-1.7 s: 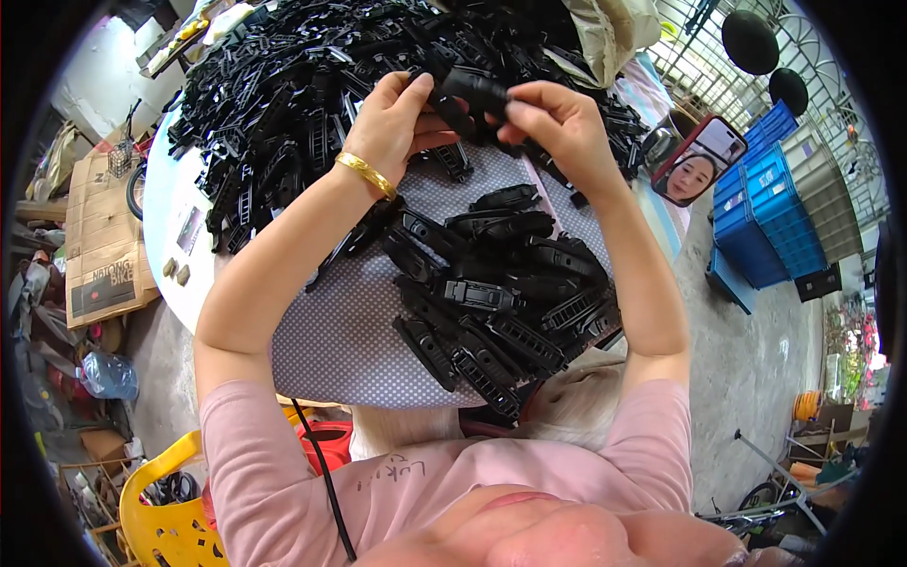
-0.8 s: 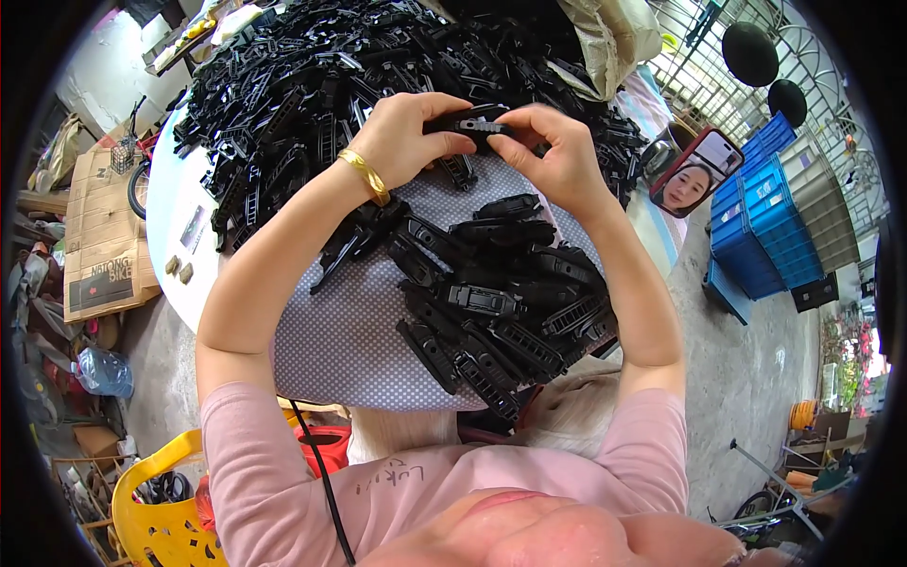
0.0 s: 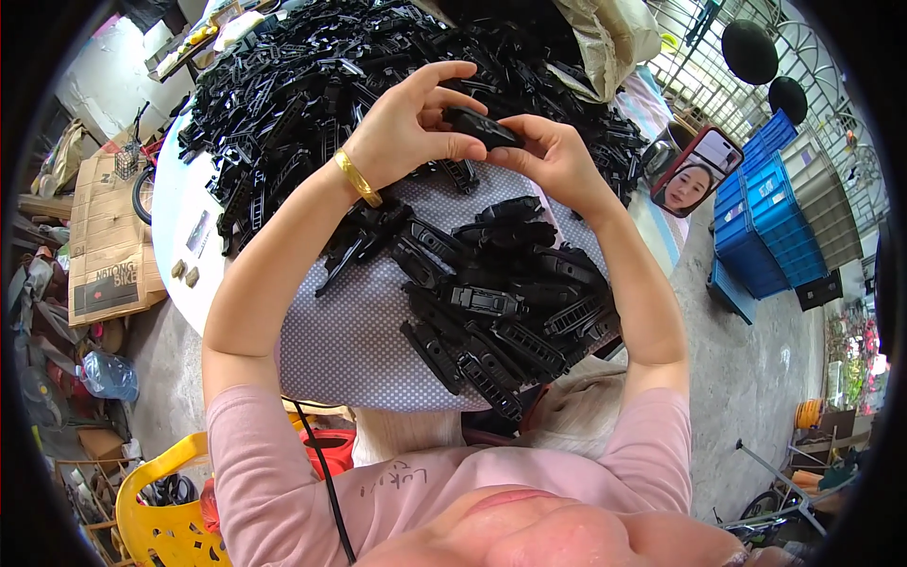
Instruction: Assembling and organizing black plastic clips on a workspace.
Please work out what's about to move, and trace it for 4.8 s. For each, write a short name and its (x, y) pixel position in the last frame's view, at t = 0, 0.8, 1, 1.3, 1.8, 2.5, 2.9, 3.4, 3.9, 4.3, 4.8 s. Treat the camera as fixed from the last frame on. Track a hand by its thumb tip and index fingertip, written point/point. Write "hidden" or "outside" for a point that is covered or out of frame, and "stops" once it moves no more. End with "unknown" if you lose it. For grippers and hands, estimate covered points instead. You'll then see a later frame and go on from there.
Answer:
black plastic clip: (482, 128) (500, 222) hidden hidden hidden hidden hidden hidden hidden hidden hidden
small pile of assembled black clips: (507, 299) (506, 316) (527, 318) (550, 331) (609, 340) hidden hidden hidden hidden hidden hidden
large heap of black plastic parts: (361, 82) (361, 82) (361, 82) (361, 82) (361, 82) (361, 82) (337, 103) (352, 103) (389, 120) (384, 107) (384, 107)
black plastic clip: hidden hidden hidden hidden hidden (568, 337) (568, 337) (568, 337) (568, 337) (603, 375) hidden
left hand: (478, 145)/(477, 86) (459, 391)/(450, 257) (484, 371)/(480, 241) (518, 384)/(536, 279) (570, 406)/(610, 339) (491, 401)/(528, 354) (354, 287)/(333, 188) (439, 211)/(428, 141) (458, 193)/(442, 131) (457, 189)/(489, 153) (473, 186)/(486, 158)
right hand: (488, 164)/(487, 136) (517, 236)/(489, 215) (519, 257)/(500, 237) (562, 301)/(547, 272) (657, 320)/(621, 298) (617, 251)/(615, 232) (505, 93)/(520, 54) (478, 85)/(488, 63) (552, 322)/(564, 272) (591, 392)/(590, 357) (556, 214)/(540, 181)

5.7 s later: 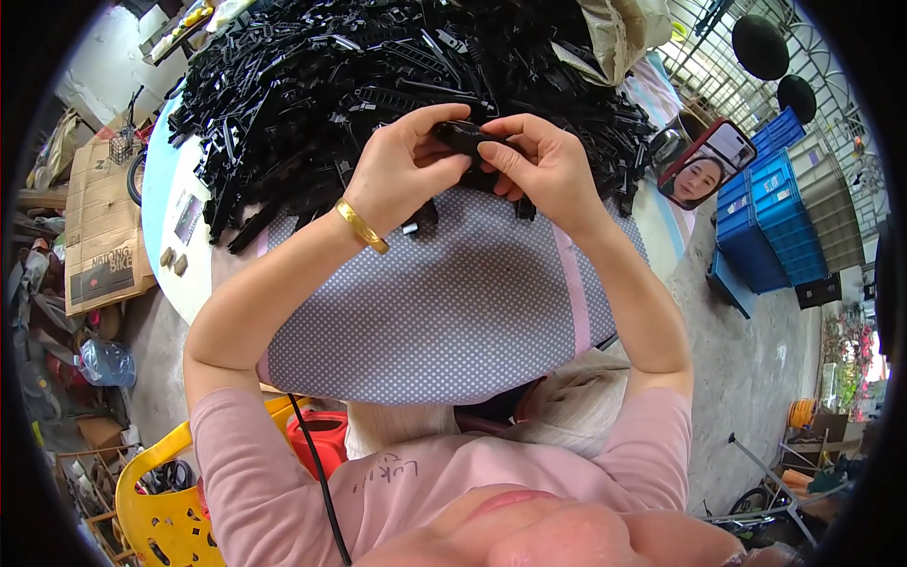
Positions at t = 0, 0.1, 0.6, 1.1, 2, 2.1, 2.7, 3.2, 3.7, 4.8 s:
black plastic clip: (471, 142) (470, 139) (479, 142) (505, 215) (506, 317) stops
black plastic clip: hidden hidden hidden hidden (517, 136) (491, 178) (476, 146) (481, 144) (483, 151) (510, 293)
left hand: (464, 159)/(467, 119) (467, 155)/(466, 116) (460, 154)/(466, 112) (491, 228)/(498, 191) (425, 167)/(429, 157) (430, 156)/(432, 147) (438, 130)/(462, 107) (446, 120)/(463, 108) (469, 158)/(474, 105) (465, 193)/(480, 171)
right hand: (481, 150)/(479, 139) (479, 153)/(479, 134) (479, 176)/(488, 128) (532, 134)/(529, 145) (542, 126)/(523, 120) (511, 160)/(488, 155) (507, 136)/(481, 130) (506, 140)/(488, 123) (484, 176)/(504, 108) (532, 178)/(504, 160)

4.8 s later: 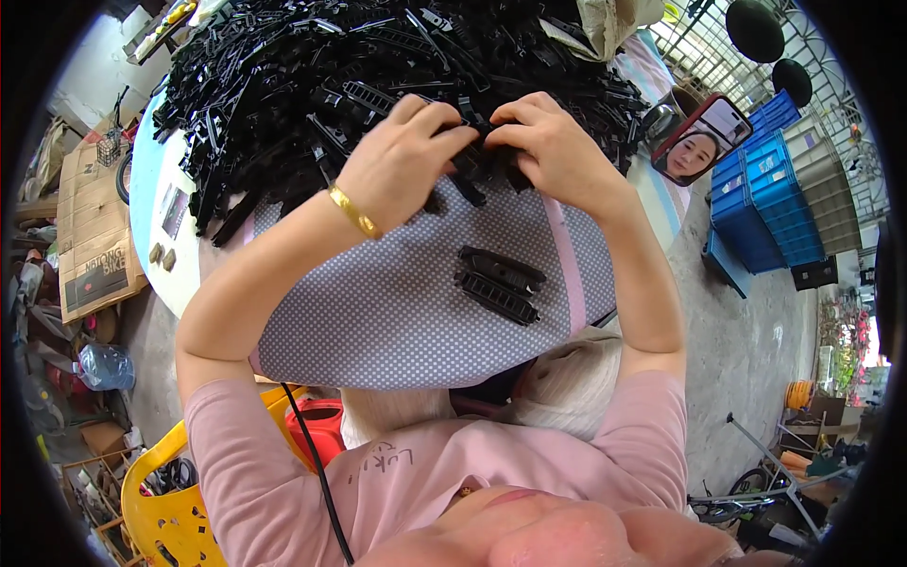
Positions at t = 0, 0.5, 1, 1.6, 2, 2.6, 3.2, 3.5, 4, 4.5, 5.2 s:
black plastic clip: hidden (471, 129) (462, 126) (473, 126) (500, 234) (515, 229) stops
black plastic clip: hidden hidden hidden hidden hidden (500, 121) (463, 133) (467, 100) (465, 111) (475, 123) (491, 254)
left hand: (452, 170)/(467, 147) (441, 142)/(447, 102) (461, 145)/(459, 100) (453, 137)/(464, 101) (485, 254)/(499, 219) (446, 186)/(470, 172) (428, 102)/(451, 99) (440, 109)/(452, 89) (458, 128)/(457, 90) (459, 137)/(465, 96) (451, 179)/(475, 163)
right hand: (522, 154)/(492, 136) (492, 147)/(485, 106) (479, 142)/(477, 112) (482, 158)/(489, 109) (498, 142)/(518, 127) (520, 96)/(505, 98) (489, 139)/(472, 110) (496, 115)/(480, 93) (480, 135)/(480, 96) (478, 157)/(490, 108) (507, 234)/(505, 217)

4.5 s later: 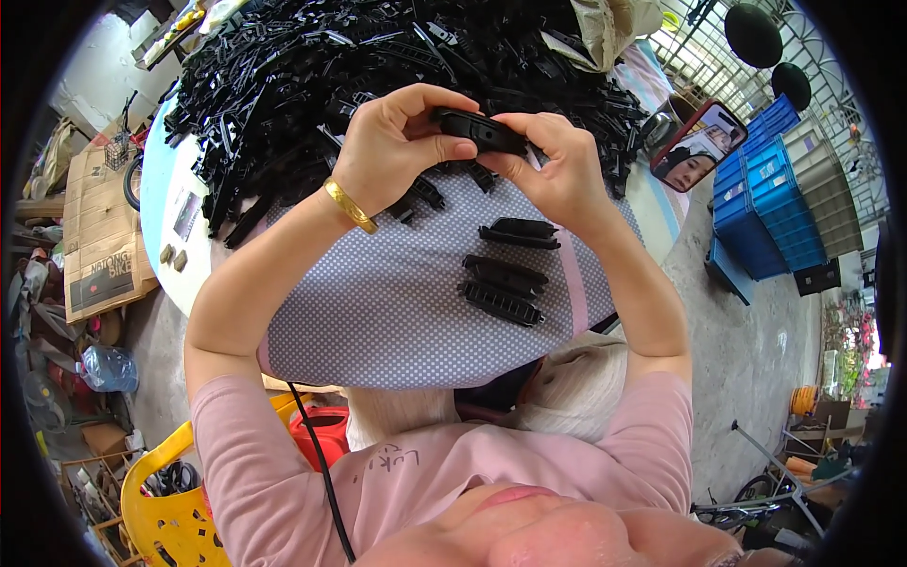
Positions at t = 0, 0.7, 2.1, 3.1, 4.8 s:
black plastic clip: (479, 132) (493, 256) stops
black plastic clip: hidden hidden (460, 116) (472, 129) (588, 274)
left hand: (464, 146)/(469, 107) (456, 187)/(479, 172) (451, 127)/(446, 98) (459, 147)/(462, 113) (447, 114)/(452, 133)
right hand: (482, 165)/(493, 119) (510, 239)/(508, 224) (471, 134)/(468, 78) (493, 124)/(484, 113) (472, 157)/(453, 102)

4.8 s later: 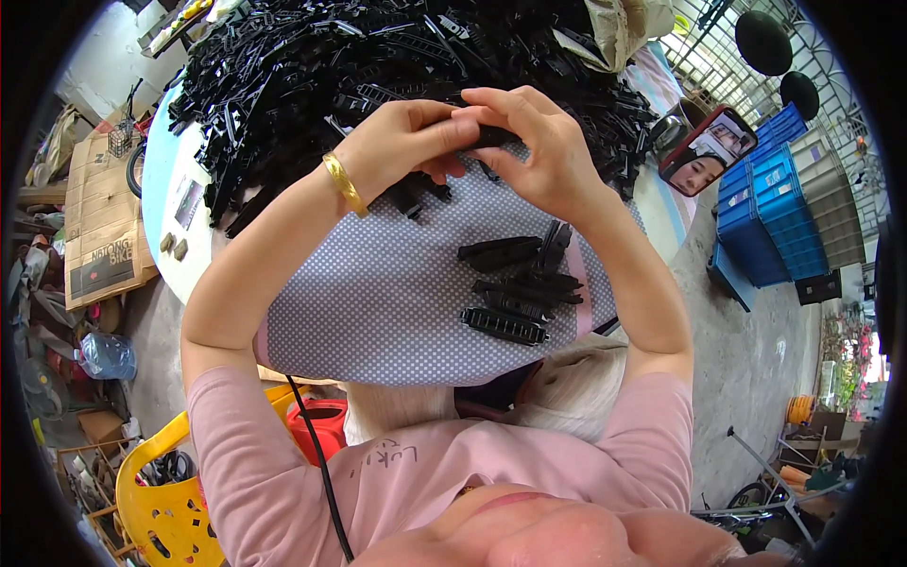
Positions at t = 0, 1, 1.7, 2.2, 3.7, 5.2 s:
black plastic clip: (485, 136) (487, 135) (509, 264) stops
black plastic clip: hidden hidden hidden (504, 111) (492, 124) (543, 266)
left hand: (460, 107)/(463, 127) (480, 168)/(482, 131) (464, 166)/(491, 145) (479, 105)/(454, 88) (476, 128)/(471, 101) (525, 321)/(527, 249)
right hand: (483, 152)/(467, 95) (517, 141)/(504, 108) (569, 130)/(587, 119) (498, 128)/(502, 89) (478, 140)/(484, 74) (551, 281)/(558, 209)

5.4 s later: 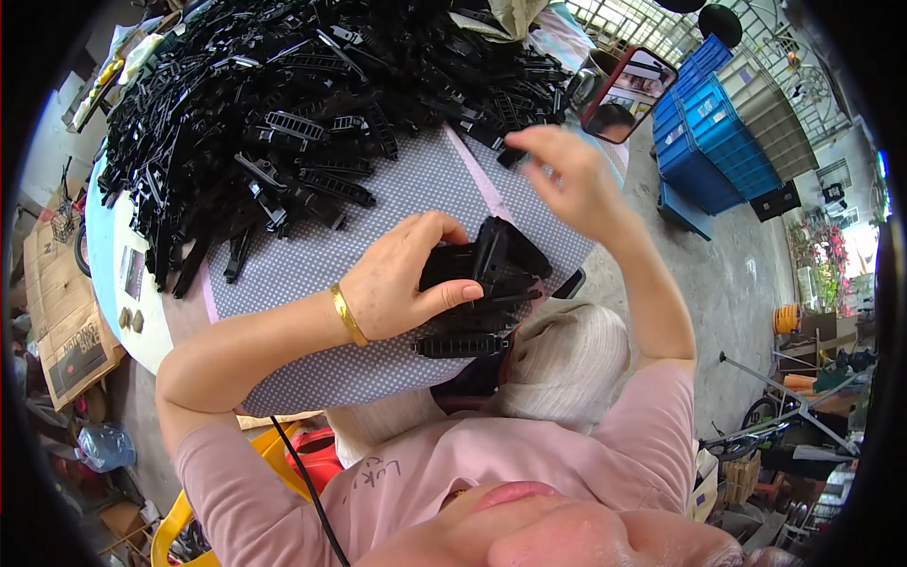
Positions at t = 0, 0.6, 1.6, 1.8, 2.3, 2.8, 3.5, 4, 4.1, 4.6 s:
large heap of black plastic parts: (300, 99) (300, 99) (300, 99) (300, 99) (300, 99) (300, 99) (300, 99) (300, 99) (300, 99) (256, 97)
black plastic clip: hidden (480, 101) (375, 113) (372, 114) (372, 121) (365, 123) (380, 114) (450, 238) stops
left hand: (472, 298)/(450, 240) (445, 226)/(444, 211) (361, 129)/(364, 111) (362, 134)/(361, 113) (376, 137)/(366, 106) (374, 135)/(368, 101) (364, 129)/(361, 97) (436, 249)/(444, 221) (436, 254)/(443, 227) (337, 137)/(330, 90)
right hand: (532, 172)/(508, 143) (479, 107)/(485, 91) (392, 97)/(377, 80) (387, 99)/(374, 96) (381, 114)/(388, 107) (379, 123)/(386, 97) (392, 141)/(390, 107) (451, 48)/(455, 32) (448, 52)/(458, 35) (427, 74)/(428, 30)

